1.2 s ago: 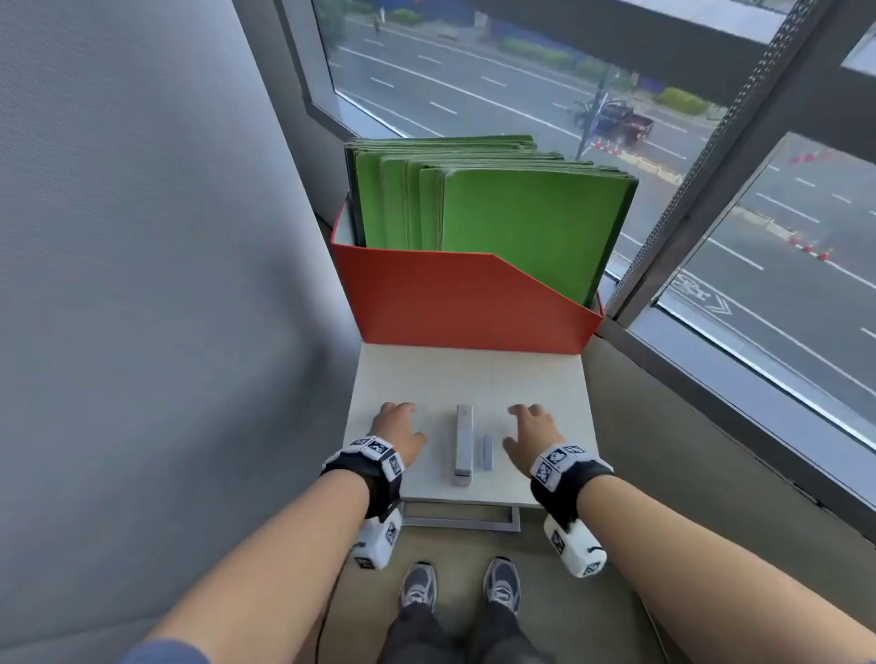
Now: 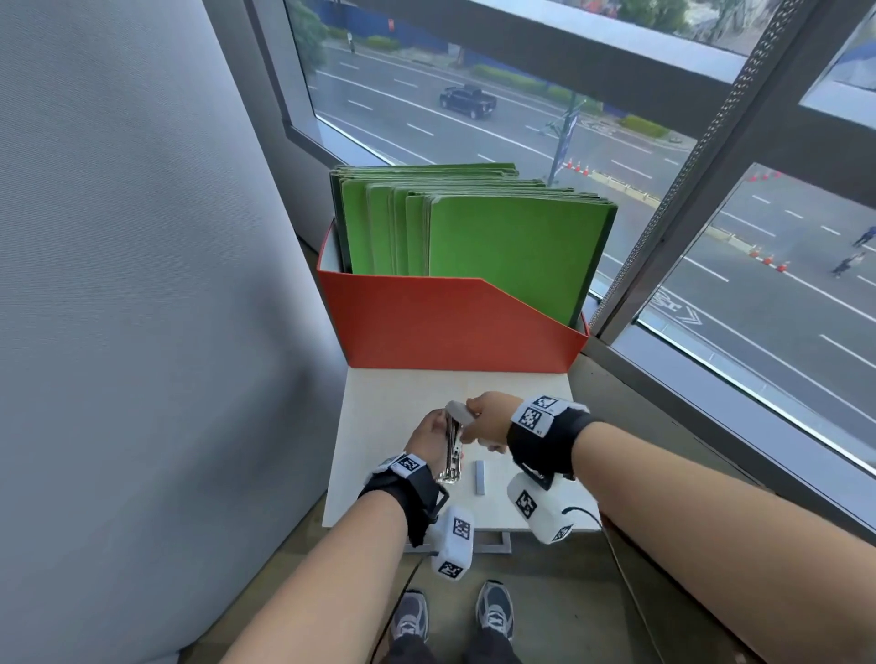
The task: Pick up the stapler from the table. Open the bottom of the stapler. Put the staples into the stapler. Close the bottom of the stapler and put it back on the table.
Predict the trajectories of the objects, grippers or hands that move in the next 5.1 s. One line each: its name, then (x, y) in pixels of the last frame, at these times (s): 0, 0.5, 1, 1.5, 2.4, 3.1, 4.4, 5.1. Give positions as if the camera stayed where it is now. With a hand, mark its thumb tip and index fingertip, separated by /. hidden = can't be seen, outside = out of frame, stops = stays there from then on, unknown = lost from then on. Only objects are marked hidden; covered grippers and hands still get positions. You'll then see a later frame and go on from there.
light grey stapler: (453, 442) (448, 436) (430, 448) (440, 443) (443, 439) (447, 445) (456, 448) (492, 420)
strip of staples: (479, 476) (479, 476) (479, 476) (471, 441) hidden hidden hidden hidden
left hand: (445, 416)/(459, 415) (435, 431)/(454, 429) (422, 440)/(435, 432) (430, 427)/(444, 426) (442, 422)/(448, 420) (442, 428)/(452, 432) (461, 421)/(456, 405) (505, 394)/(481, 399)
right hand: (465, 436)/(472, 425) (448, 363)/(465, 363) (471, 457)/(470, 437) (480, 437)/(480, 432) (451, 446)/(450, 438) (472, 375)/(465, 376) (464, 449)/(468, 444) (500, 431)/(494, 423)

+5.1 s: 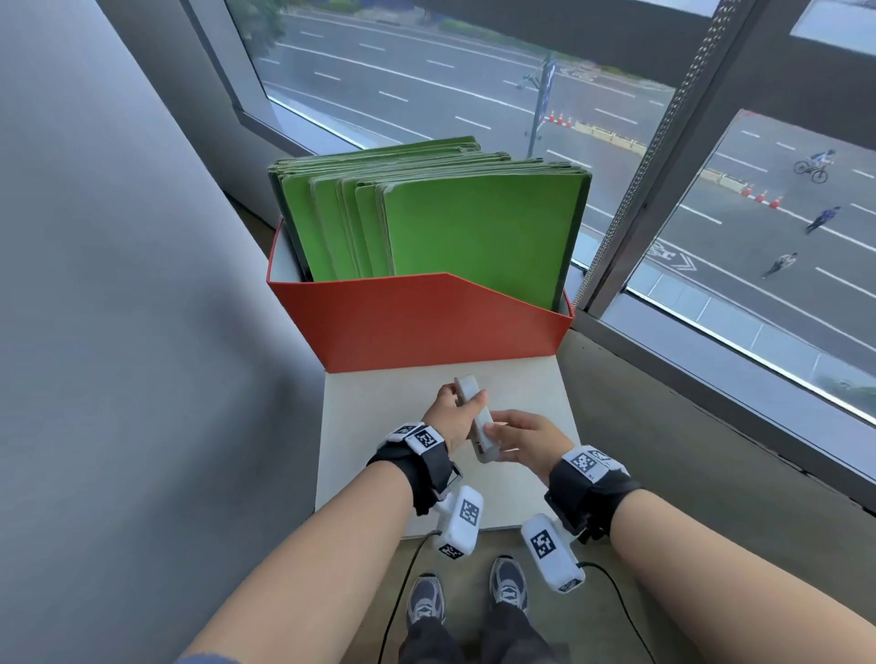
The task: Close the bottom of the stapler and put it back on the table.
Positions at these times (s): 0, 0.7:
light grey stapler: (478, 418) (534, 385)
left hand: (489, 390)/(467, 393) (543, 382)/(530, 378)
right hand: (486, 430)/(480, 421) (539, 395)/(538, 410)

